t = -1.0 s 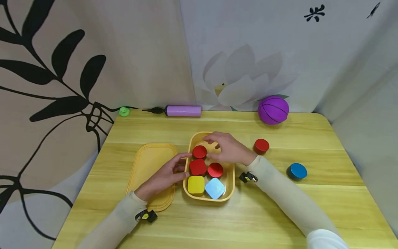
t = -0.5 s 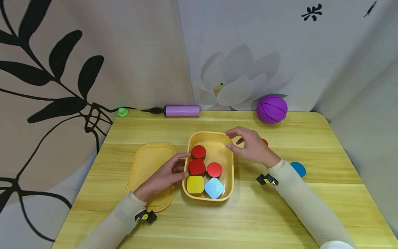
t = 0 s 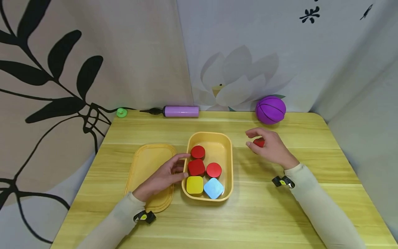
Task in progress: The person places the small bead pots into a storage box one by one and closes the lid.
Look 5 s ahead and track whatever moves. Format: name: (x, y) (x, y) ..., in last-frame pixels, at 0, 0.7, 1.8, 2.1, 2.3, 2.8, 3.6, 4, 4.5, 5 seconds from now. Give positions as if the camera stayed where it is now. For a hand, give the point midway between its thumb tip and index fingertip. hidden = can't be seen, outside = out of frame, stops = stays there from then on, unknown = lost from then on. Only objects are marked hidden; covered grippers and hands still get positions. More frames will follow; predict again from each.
round red bead pot: (259, 143) (259, 145) (258, 139) (252, 135) (244, 136) (220, 143) (210, 157) stops
right hand: (242, 139) (254, 140) (253, 137) (247, 133) (238, 134) (215, 143) (205, 156) (205, 156) (207, 151) (224, 141)

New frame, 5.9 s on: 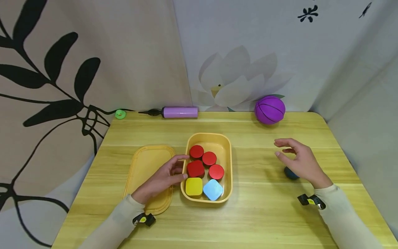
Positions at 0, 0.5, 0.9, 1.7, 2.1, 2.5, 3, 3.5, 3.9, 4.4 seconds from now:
round blue bead pot: (291, 174) (291, 174) (295, 170) (286, 156) (272, 145) (248, 138) (228, 140) (218, 144) (216, 146) (216, 147)
right hand: (271, 147) (287, 160) (289, 168) (281, 155) (266, 144) (243, 137) (223, 139) (213, 144) (210, 146) (209, 147)

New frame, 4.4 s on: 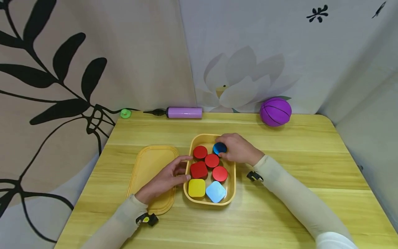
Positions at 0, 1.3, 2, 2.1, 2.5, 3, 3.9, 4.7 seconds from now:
yellow storage box lid: (153, 176) (153, 176) (153, 176) (153, 176) (153, 176) (153, 180) (139, 186) (164, 167)
left hand: (188, 166) (172, 171) (138, 181) (134, 182) (126, 184) (124, 184) (113, 185) (134, 166)
right hand: (213, 148) (196, 157) (167, 185) (163, 188) (162, 197) (164, 198) (160, 188) (188, 161)

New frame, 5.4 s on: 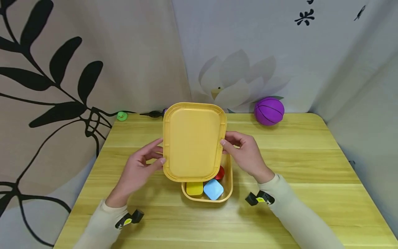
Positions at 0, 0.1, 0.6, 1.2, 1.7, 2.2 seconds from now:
yellow storage box lid: (194, 142) (198, 136) (210, 141) (208, 154) (207, 161) (206, 165)
left hand: (161, 150) (163, 147) (172, 143) (177, 146) (180, 154) (182, 158)
right hand: (216, 139) (220, 137) (233, 138) (237, 147) (229, 154) (227, 159)

